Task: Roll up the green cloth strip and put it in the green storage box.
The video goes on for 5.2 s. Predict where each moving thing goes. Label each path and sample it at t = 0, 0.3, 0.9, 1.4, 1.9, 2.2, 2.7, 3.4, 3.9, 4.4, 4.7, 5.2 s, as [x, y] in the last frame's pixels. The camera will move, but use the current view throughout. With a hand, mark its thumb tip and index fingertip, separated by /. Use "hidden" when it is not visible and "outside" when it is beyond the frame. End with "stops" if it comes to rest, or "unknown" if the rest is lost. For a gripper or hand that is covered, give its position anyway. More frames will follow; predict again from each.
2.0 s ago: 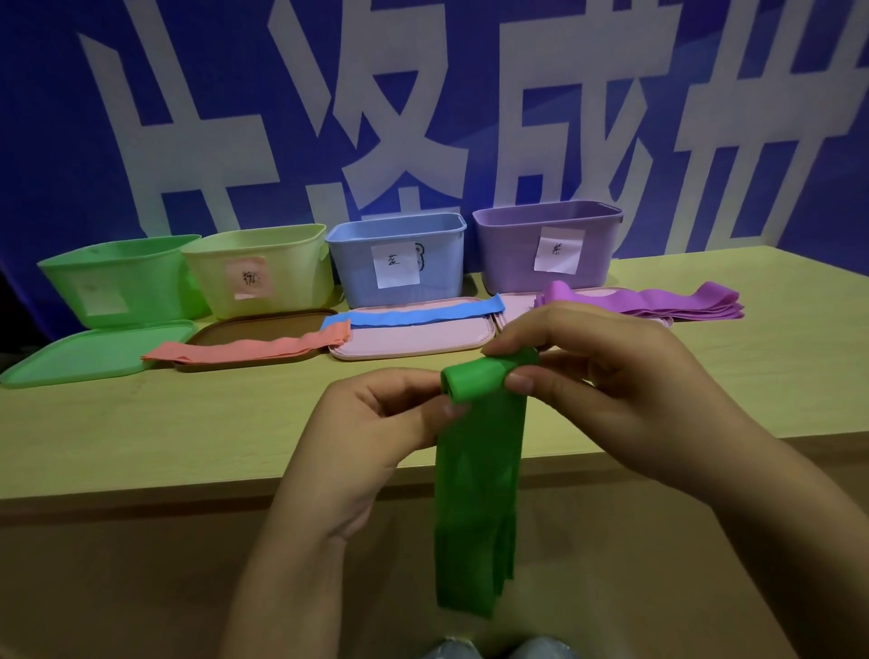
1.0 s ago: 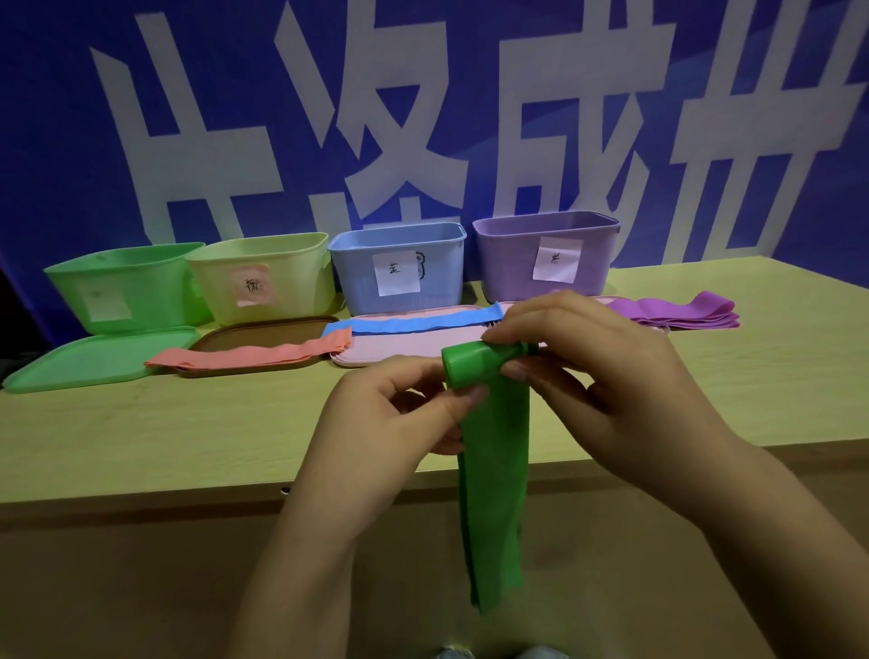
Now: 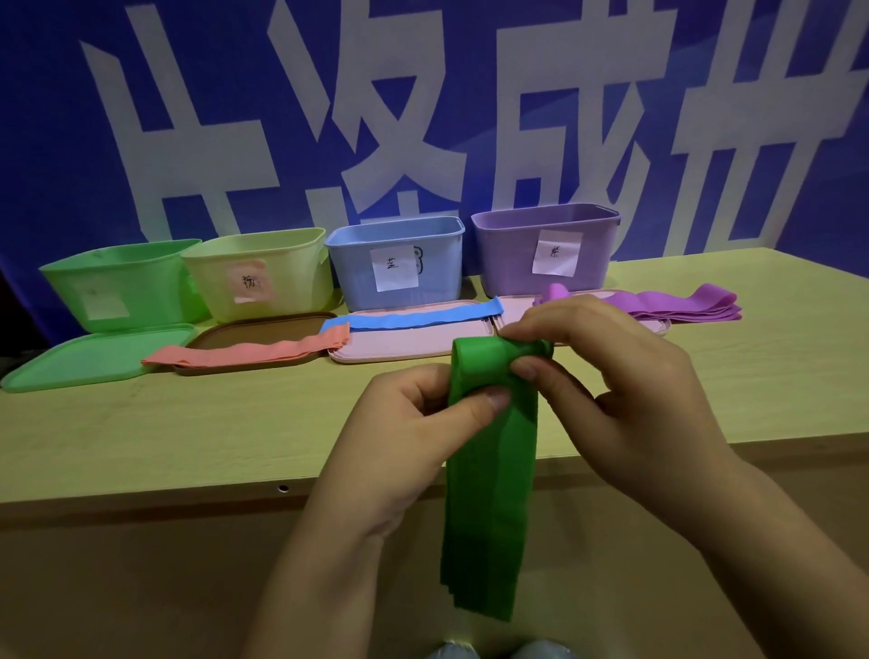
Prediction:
green cloth strip: [492, 465] [500, 486] [495, 491] [498, 497] [502, 456] [495, 488] [509, 494] [506, 511] [520, 471] [513, 451] [525, 455] [526, 461]
left hand: [504, 393]/[517, 373] [514, 402]/[521, 393] [506, 398]/[516, 395] [522, 425]/[526, 369] [510, 405]/[519, 373] [506, 407]/[515, 382] [526, 425]/[528, 398] [538, 459]/[545, 410] [516, 431]/[475, 324] [484, 407]/[500, 384] [493, 402]/[518, 374] [520, 412]/[525, 385]
right hand: [523, 353]/[504, 326] [524, 360]/[517, 344] [512, 388]/[495, 372] [508, 399]/[472, 350] [512, 358]/[496, 322] [506, 373]/[494, 341] [508, 390]/[499, 378] [533, 393]/[497, 378] [530, 397]/[501, 360] [558, 372]/[520, 337] [550, 371]/[519, 323] [543, 371]/[521, 324]

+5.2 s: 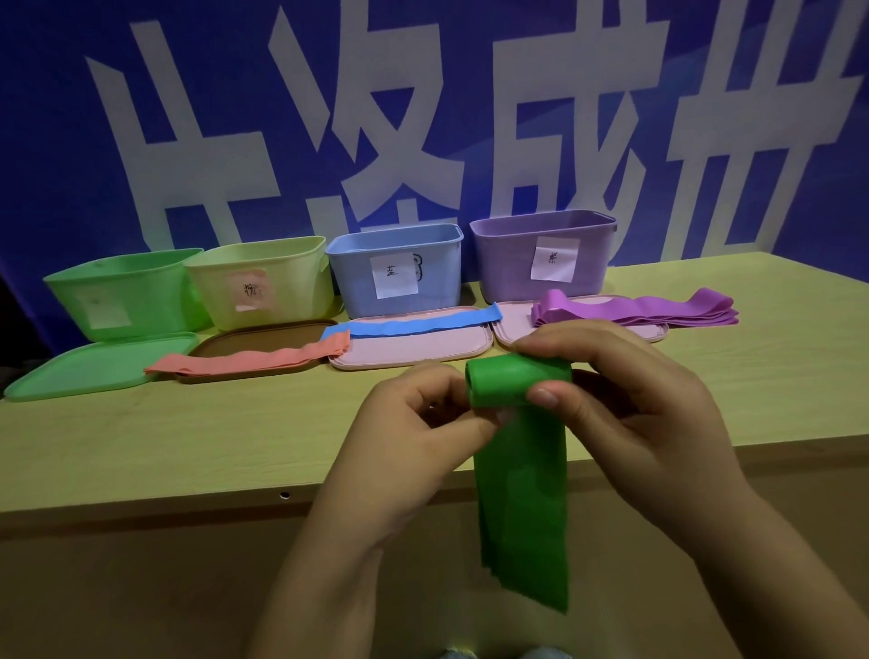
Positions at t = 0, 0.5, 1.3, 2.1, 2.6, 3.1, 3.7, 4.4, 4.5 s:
green cloth strip: [523, 465] [494, 475] [497, 458] [500, 465] [501, 450] [503, 420] [503, 429] stops
left hand: [517, 417]/[522, 390] [500, 416]/[508, 380] [525, 429]/[509, 378] [508, 445]/[491, 362] [497, 445]/[504, 393] [485, 422]/[494, 381] [471, 422]/[492, 391] [488, 409]/[503, 396] [493, 406]/[509, 393]
right hand: [538, 376]/[517, 331] [522, 403]/[505, 332] [520, 389]/[507, 353] [523, 416]/[494, 350] [525, 410]/[492, 355] [529, 400]/[492, 345] [517, 398]/[499, 336] [527, 392]/[493, 336] [528, 393]/[494, 337]

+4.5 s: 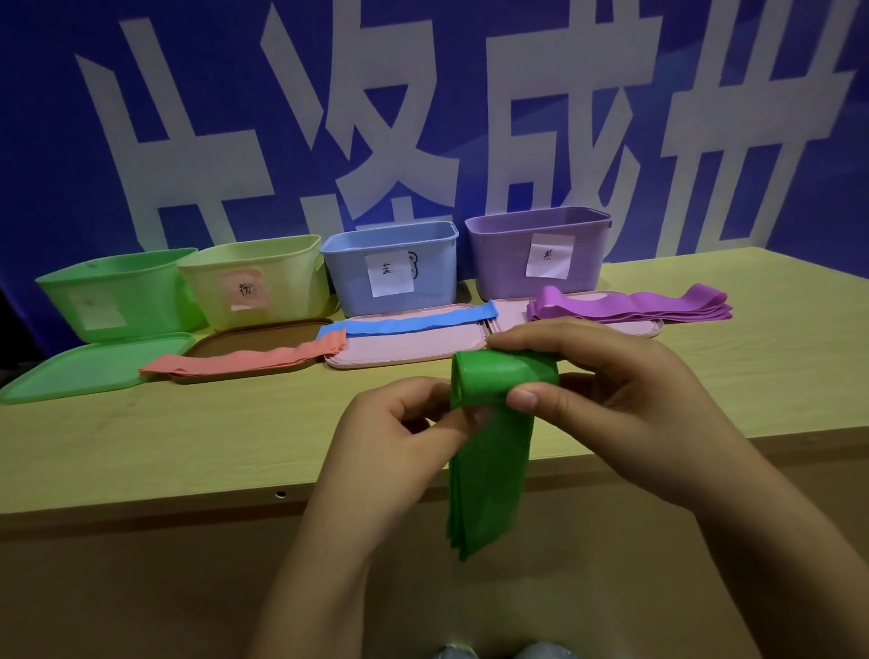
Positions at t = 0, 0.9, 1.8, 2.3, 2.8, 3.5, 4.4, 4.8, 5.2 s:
green cloth strip: [496, 428] [506, 448] [498, 465] [504, 435] [507, 427] [499, 446] [513, 405] [515, 406] [507, 416]
left hand: [487, 403]/[502, 389] [525, 417]/[524, 418] [525, 432]/[522, 399] [499, 449]/[514, 412] [517, 446]/[515, 419] [518, 429]/[511, 411] [516, 421]/[525, 406] [530, 420]/[528, 399] [529, 418]/[513, 401]
right hand: [521, 389]/[486, 333] [519, 367]/[504, 316] [520, 405]/[486, 358] [521, 404]/[494, 348] [519, 398]/[502, 344] [542, 421]/[495, 353] [538, 375]/[521, 332] [529, 388]/[524, 336] [512, 416]/[505, 352]

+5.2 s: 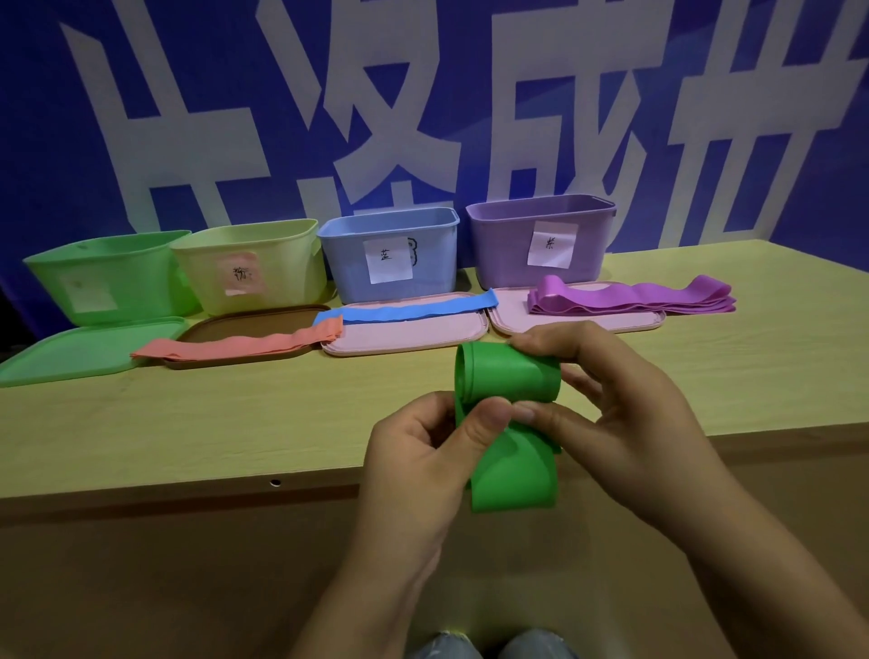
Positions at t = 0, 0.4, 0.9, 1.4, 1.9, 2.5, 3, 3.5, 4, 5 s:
green cloth strip: [511, 408] [504, 404] [505, 382] [498, 383] [489, 388] [489, 390] [479, 405] [496, 414] [504, 418] [504, 450]
left hand: [536, 411]/[517, 392] [515, 404]/[510, 382] [499, 424]/[506, 401] [510, 424]/[511, 400] [503, 402]/[498, 385] [489, 431]/[489, 383] [509, 448]/[477, 375] [501, 469]/[496, 383] [487, 436]/[498, 368] [482, 421]/[505, 424]
right hand: [515, 408]/[510, 341] [516, 385]/[488, 357] [530, 379]/[507, 348] [516, 380]/[497, 324] [494, 411]/[485, 348] [510, 406]/[490, 345] [518, 436]/[493, 357] [519, 430]/[499, 375] [535, 411]/[501, 355] [511, 441]/[497, 426]

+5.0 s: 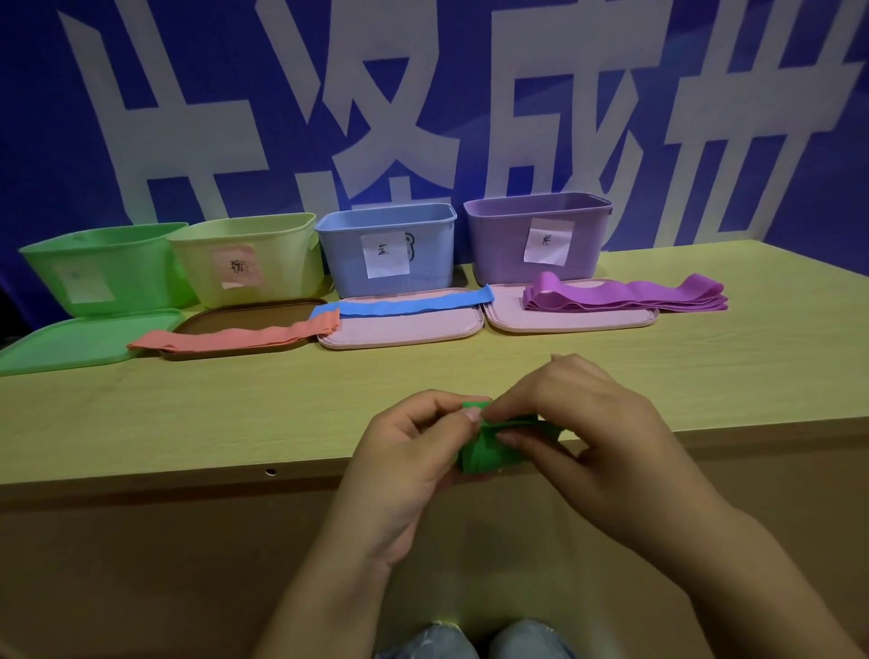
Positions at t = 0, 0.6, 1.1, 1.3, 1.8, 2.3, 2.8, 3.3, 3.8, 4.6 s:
green cloth strip: [496, 439] [494, 439] [509, 440] [516, 451] [522, 469] [527, 437] [460, 504] [342, 381] [222, 152] [78, 186]
left hand: [474, 411]/[496, 414] [485, 410]/[500, 407] [494, 427]/[510, 412] [502, 434]/[518, 415] [491, 440]/[533, 420] [509, 445]/[521, 404] [459, 487]/[451, 449] [359, 381]/[369, 347] [226, 183]/[236, 180] [71, 209]/[88, 199]
right hand: [502, 430]/[489, 415] [509, 418]/[491, 420] [520, 407]/[509, 405] [507, 419]/[502, 417] [510, 437]/[500, 436] [521, 450]/[510, 428] [472, 519]/[459, 419] [369, 338]/[383, 377] [225, 167]/[242, 180] [86, 204]/[91, 191]

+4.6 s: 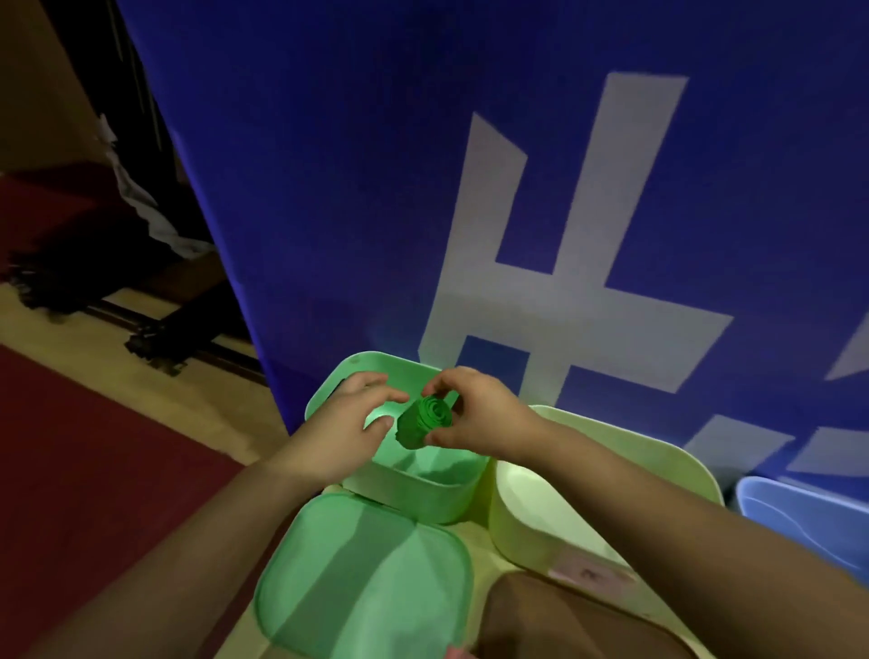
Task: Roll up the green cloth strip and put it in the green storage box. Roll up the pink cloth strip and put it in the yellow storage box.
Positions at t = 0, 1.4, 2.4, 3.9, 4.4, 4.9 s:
green cloth strip: [424, 421] [503, 552] hidden hidden hidden hidden
pink cloth strip: [459, 654] [459, 654] outside hidden hidden hidden
left hand: [392, 414]/[411, 394] outside outside unknown
right hand: [421, 435]/[421, 388] outside outside unknown

